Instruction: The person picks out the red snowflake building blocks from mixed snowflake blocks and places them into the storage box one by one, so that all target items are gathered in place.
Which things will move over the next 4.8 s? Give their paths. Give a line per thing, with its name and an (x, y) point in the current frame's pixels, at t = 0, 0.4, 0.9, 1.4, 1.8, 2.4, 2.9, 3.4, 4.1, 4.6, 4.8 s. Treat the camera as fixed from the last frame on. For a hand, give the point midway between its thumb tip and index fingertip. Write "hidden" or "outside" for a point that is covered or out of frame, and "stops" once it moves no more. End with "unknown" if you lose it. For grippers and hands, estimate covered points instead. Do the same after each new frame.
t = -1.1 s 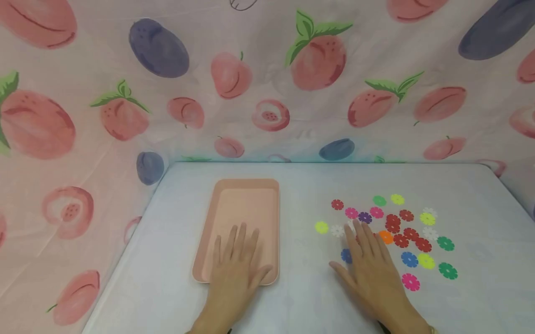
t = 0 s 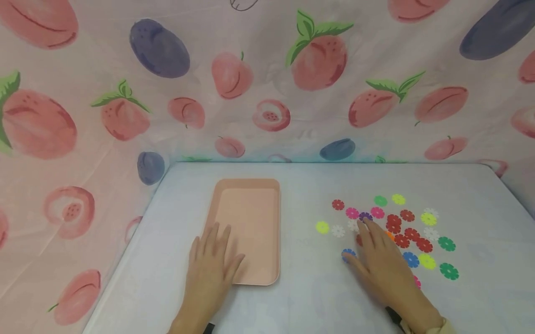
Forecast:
left hand: (238, 239) (228, 237) (216, 237) (211, 236) stops
right hand: (351, 240) (353, 241) (356, 240) (359, 245) (362, 245) (362, 246) (363, 245) (363, 245) (363, 245) (362, 240) (361, 239)

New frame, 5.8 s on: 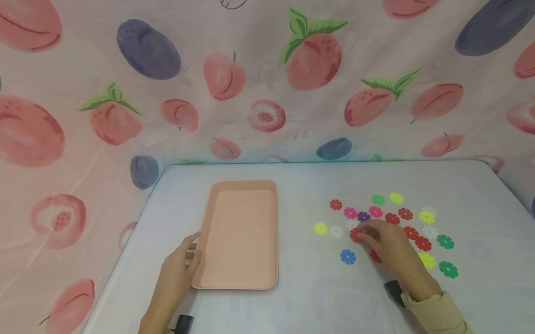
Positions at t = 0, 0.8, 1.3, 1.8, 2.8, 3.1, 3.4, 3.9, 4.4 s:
red snowflake block: (356, 235) (343, 230) (332, 228) (321, 228) (297, 226) (290, 225) (285, 225) (273, 224) (266, 224)
right hand: (356, 235) (343, 229) (333, 228) (322, 229) (297, 228) (289, 227) (283, 227) (272, 226) (264, 226)

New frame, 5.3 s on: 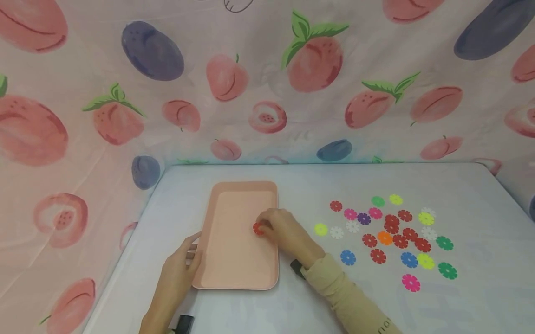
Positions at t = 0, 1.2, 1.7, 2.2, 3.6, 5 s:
right hand: (258, 230) (255, 227) (257, 226) (263, 222) (289, 212) (314, 205)

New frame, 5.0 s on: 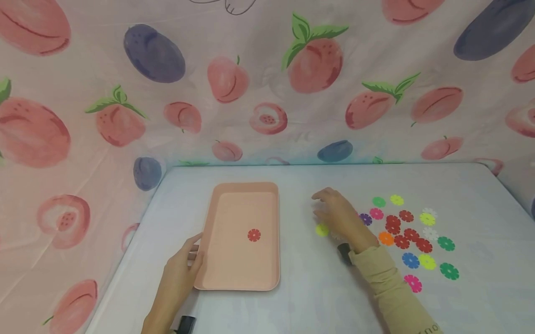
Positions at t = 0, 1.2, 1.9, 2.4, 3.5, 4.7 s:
right hand: (315, 206) (332, 202) stops

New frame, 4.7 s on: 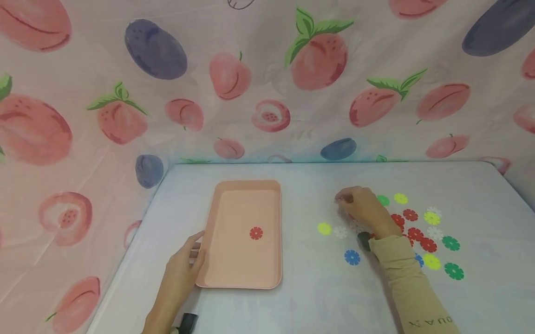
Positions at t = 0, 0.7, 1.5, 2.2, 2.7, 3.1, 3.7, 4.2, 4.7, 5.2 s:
red snowflake block: (341, 203) (342, 202) (329, 206) (317, 207) (306, 209) (297, 211) (288, 211) (279, 210) (272, 211) (266, 214)
right hand: (338, 202) (340, 203) (327, 206) (315, 208) (304, 209) (294, 211) (285, 212) (277, 212) (270, 213) (264, 215)

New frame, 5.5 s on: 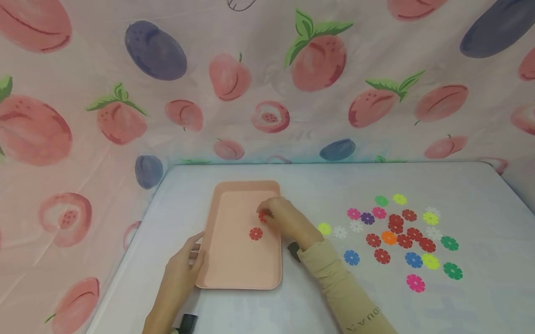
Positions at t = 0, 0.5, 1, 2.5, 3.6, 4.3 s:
right hand: (262, 217) (261, 216) (261, 216) (280, 216) (299, 217) (315, 216)

